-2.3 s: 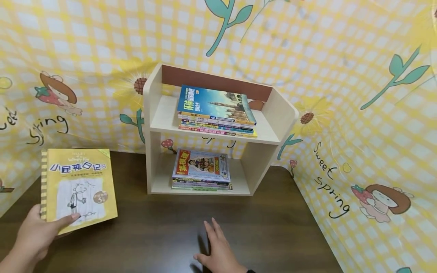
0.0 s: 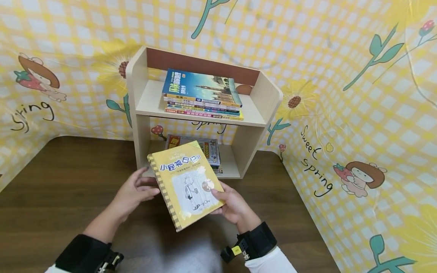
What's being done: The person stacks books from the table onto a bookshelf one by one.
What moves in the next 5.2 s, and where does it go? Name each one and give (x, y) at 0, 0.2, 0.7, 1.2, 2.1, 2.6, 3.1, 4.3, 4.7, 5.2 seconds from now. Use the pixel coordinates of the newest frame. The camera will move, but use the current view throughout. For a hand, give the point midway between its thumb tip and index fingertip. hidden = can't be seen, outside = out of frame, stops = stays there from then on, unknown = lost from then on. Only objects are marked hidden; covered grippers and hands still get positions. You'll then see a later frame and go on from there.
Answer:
yellow Diary of a Wimpy Kid book: (186, 184) (185, 190) (183, 202) (175, 203) (174, 186) (175, 179) (174, 178) (194, 115) (197, 105) (198, 94)
left hand: (148, 177) (140, 172) (139, 183) (135, 194) (141, 188) (143, 183) (143, 183) (156, 116) (162, 104) (173, 93)
right hand: (203, 183) (203, 186) (203, 192) (196, 188) (201, 165) (204, 168) (200, 180) (223, 127) (223, 116) (224, 104)

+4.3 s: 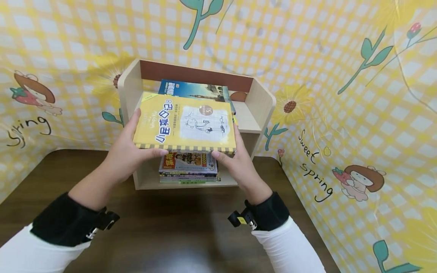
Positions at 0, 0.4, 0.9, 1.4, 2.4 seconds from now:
yellow Diary of a Wimpy Kid book: (186, 124) (189, 114) (191, 102) (192, 98) hidden
left hand: (147, 127) (154, 114) (165, 103) (165, 96) unknown
right hand: (216, 134) (216, 124) (218, 111) (216, 106) unknown

